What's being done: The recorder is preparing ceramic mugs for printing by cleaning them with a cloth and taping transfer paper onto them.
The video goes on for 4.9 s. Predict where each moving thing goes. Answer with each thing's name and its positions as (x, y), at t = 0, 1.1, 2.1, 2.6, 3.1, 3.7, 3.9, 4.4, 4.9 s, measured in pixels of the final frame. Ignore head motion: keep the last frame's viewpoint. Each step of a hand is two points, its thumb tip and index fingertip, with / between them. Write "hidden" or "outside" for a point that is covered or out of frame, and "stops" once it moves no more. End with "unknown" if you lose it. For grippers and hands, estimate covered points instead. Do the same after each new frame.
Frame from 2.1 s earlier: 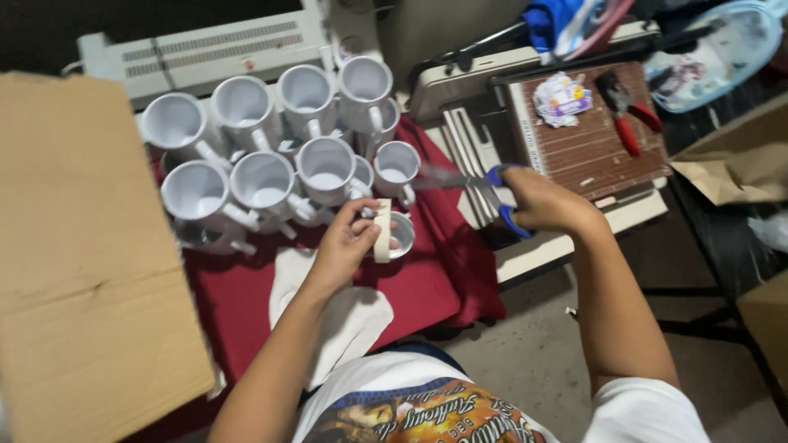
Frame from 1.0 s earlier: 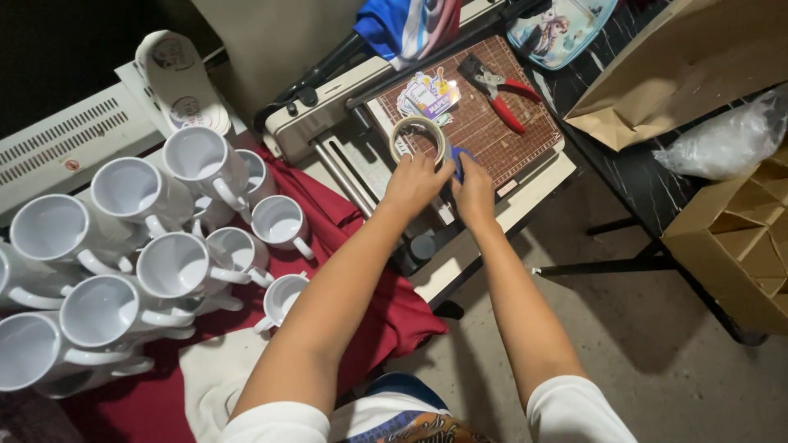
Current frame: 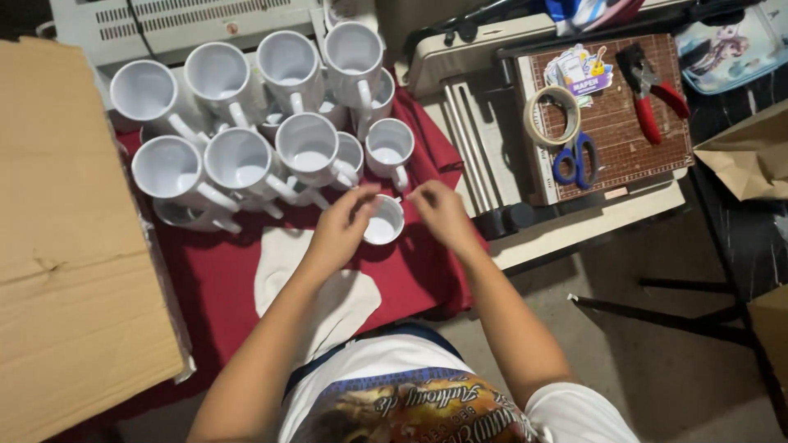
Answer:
white oval transfer paper: hidden hidden hidden hidden (352, 15) (391, 53) (411, 106) (439, 156) (430, 231)
left hand: (366, 206)/(370, 185) (354, 232)/(354, 218) outside (342, 52)/(335, 27) (336, 31)/(338, 28) (335, 49)/(346, 51) (336, 153)/(348, 147) (358, 240)/(349, 231) (362, 221)/(369, 227)
right hand: (412, 195)/(416, 195) (401, 200)/(417, 185) (377, 41)/(369, 16) (371, 62)/(368, 40) (364, 17)/(363, 4) (411, 17)/(409, 15) (439, 77)/(437, 72) (468, 135)/(467, 130) (435, 207)/(441, 197)

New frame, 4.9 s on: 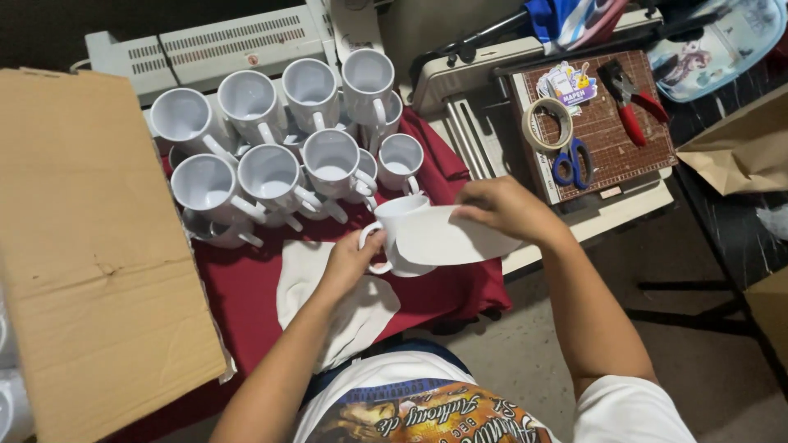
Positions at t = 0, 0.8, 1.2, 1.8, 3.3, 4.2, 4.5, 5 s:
white ceramic mug: (404, 234) (399, 226) (396, 214) (400, 218) (426, 234) (423, 217) (418, 219) (412, 221)
white oval transfer paper: (451, 236) (429, 233) (416, 217) (409, 228) (427, 256) (435, 239) (429, 240) (422, 241)
left hand: (380, 234)/(386, 240) (383, 242)/(356, 247) (376, 235)/(346, 243) (380, 240)/(351, 245) (404, 255)/(394, 216) (429, 257)/(389, 196) (415, 253)/(399, 208) (376, 256)/(385, 198)
right hand: (454, 214)/(458, 204) (430, 215)/(435, 199) (412, 252)/(434, 213) (417, 247)/(434, 197) (442, 263)/(418, 205) (447, 247)/(426, 196) (437, 243)/(419, 200) (437, 242)/(411, 202)

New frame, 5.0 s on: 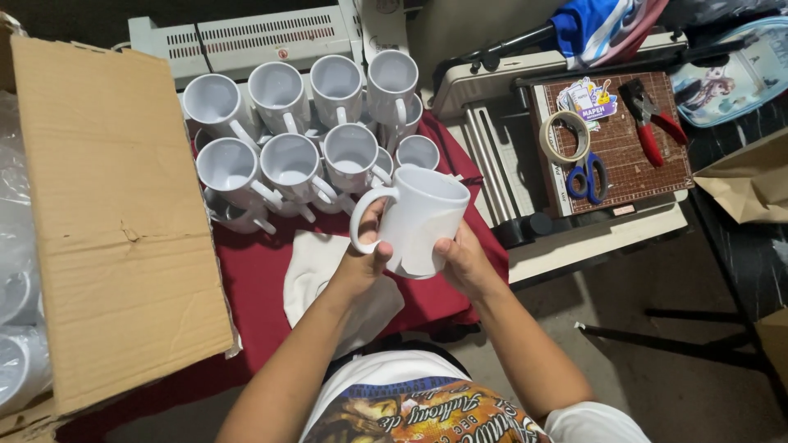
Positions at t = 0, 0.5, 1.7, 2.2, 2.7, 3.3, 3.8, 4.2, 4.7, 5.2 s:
white ceramic mug: (420, 219) (418, 222) (414, 220) (407, 226) (406, 222) (389, 215) stops
white oval transfer paper: (428, 240) (427, 234) (423, 240) (416, 250) (419, 244) (408, 239) (406, 236) (406, 235) (410, 232) (413, 230)
left hand: (381, 250)/(395, 195) (405, 260)/(392, 201) (411, 246)/(390, 204) (400, 260)/(379, 202) (402, 254)/(378, 199) (401, 227)/(381, 190) stops
right hand: (443, 241)/(421, 201) (438, 239)/(417, 205) (435, 228)/(456, 182) (461, 189)/(444, 191) (453, 181)/(445, 181) (409, 219)/(412, 209) (406, 212)/(410, 202) (404, 211)/(405, 197) (400, 205)/(398, 147) (407, 202)/(418, 138)

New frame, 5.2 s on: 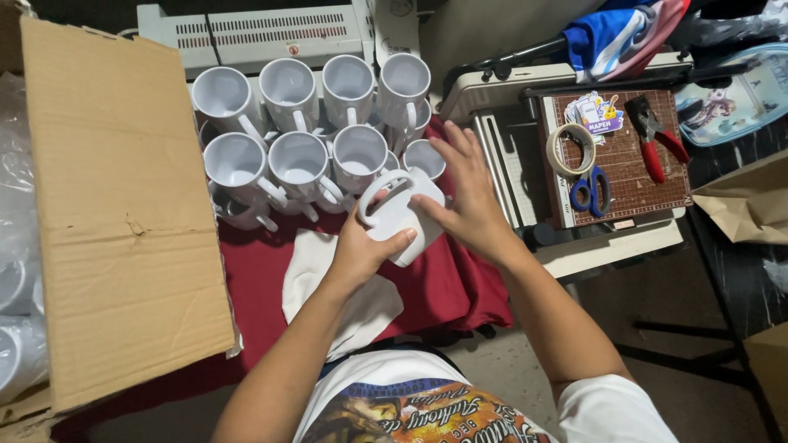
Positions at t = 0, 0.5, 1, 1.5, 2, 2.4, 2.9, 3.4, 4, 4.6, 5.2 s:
white ceramic mug: (403, 215) (411, 212) (418, 220) (419, 215) (422, 240) (430, 224) (414, 202) (394, 201) (386, 200) (386, 200) (394, 207)
white oval transfer paper: (421, 233) (425, 236) (432, 248) (433, 242) (421, 258) (428, 234) (413, 212) (396, 211) (383, 207) (385, 209) (393, 225)
left hand: (411, 234)/(389, 193) (406, 246)/(380, 187) (420, 265)/(395, 197) (417, 257)/(387, 191) (418, 272)/(443, 222) (388, 208)/(436, 216) (391, 208)/(384, 194) (408, 225)/(385, 185) (396, 216)/(377, 180) (402, 220)/(375, 181) (411, 236)/(371, 187)
right hand: (416, 204)/(431, 141) (471, 186)/(456, 185) (459, 189)/(452, 191) (481, 175)/(474, 178) (487, 236)/(448, 141) (487, 230)/(434, 141) (452, 207)/(462, 135) (412, 218)/(470, 128) (424, 208)/(423, 209) (414, 209)/(421, 206) (424, 221)/(438, 206)

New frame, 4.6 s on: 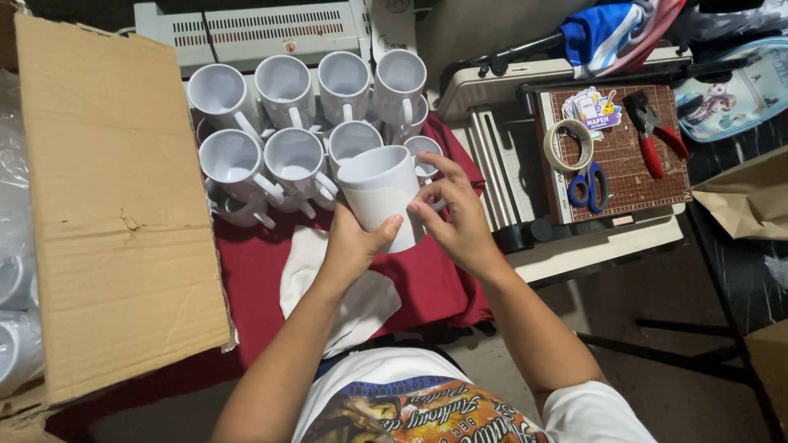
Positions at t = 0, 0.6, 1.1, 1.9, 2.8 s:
white ceramic mug: (383, 198) (392, 206) (428, 246) (435, 164) (414, 162)
white oval transfer paper: (382, 208) (391, 223) (418, 259) (424, 182) (406, 182)
left hand: (399, 218)/(372, 179) (408, 235)/(369, 186) (427, 277)/(415, 213) (398, 104)/(403, 87) (395, 110)/(397, 111)
right hand: (411, 207)/(418, 204) (422, 219)/(435, 205) (465, 244)/(460, 243) (456, 188)/(451, 195) (436, 185)/(432, 188)

